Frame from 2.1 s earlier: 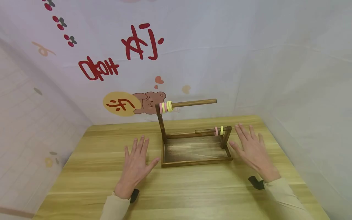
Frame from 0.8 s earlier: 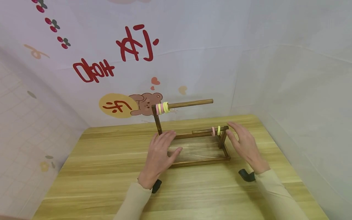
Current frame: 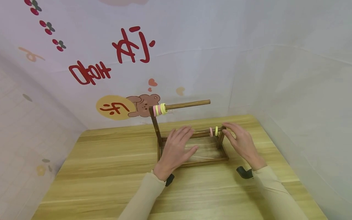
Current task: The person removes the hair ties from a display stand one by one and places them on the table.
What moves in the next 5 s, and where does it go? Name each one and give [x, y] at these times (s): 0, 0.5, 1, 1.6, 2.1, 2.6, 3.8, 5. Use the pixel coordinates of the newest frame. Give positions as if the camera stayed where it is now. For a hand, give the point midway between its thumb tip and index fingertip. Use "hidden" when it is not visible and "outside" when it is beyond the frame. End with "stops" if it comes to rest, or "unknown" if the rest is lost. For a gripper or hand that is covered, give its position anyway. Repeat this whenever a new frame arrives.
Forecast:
left hand: [197, 139] [208, 138] [213, 136] [214, 135] [215, 134] [214, 135] [213, 132] [208, 132]

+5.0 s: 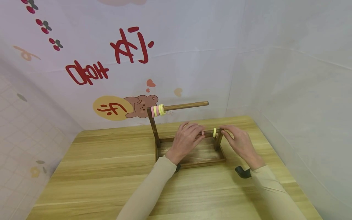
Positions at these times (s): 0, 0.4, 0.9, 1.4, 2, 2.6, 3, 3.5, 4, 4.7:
pink hair tie: [203, 133] [201, 133] [199, 133] [195, 134] [191, 134] [187, 135] [181, 139] [175, 145] [172, 154] [172, 164]
left hand: [206, 133] [204, 133] [202, 134] [198, 134] [194, 135] [190, 136] [184, 139] [178, 148] [175, 155] [175, 167]

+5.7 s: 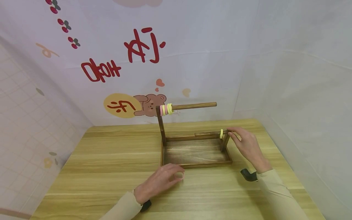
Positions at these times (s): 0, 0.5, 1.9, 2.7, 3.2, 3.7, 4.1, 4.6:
left hand: [184, 178] [184, 182] [192, 178] [205, 162] [213, 149] [220, 139] [222, 136] [224, 135]

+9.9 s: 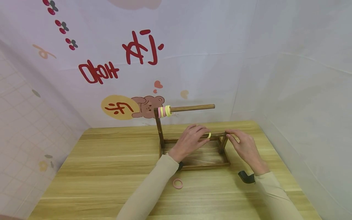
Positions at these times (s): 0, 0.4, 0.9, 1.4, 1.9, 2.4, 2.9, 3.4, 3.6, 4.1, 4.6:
yellow hair tie: [210, 135] [208, 135] [206, 135] [204, 136] [202, 136] [200, 136] [197, 136] [192, 136] [189, 138] [186, 141] [181, 144]
left hand: [211, 137] [209, 137] [207, 137] [205, 137] [203, 138] [201, 138] [199, 138] [195, 138] [193, 139] [190, 142] [184, 147]

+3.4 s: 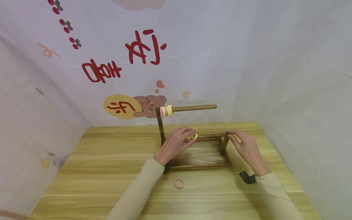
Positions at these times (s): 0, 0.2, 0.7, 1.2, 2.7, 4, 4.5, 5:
yellow hair tie: [194, 136] [191, 137] [187, 140] [182, 144] [171, 159] [169, 178] [168, 182] [167, 183]
left hand: [197, 138] [195, 139] [191, 142] [185, 146] [174, 162] [171, 180] [170, 184] [170, 184]

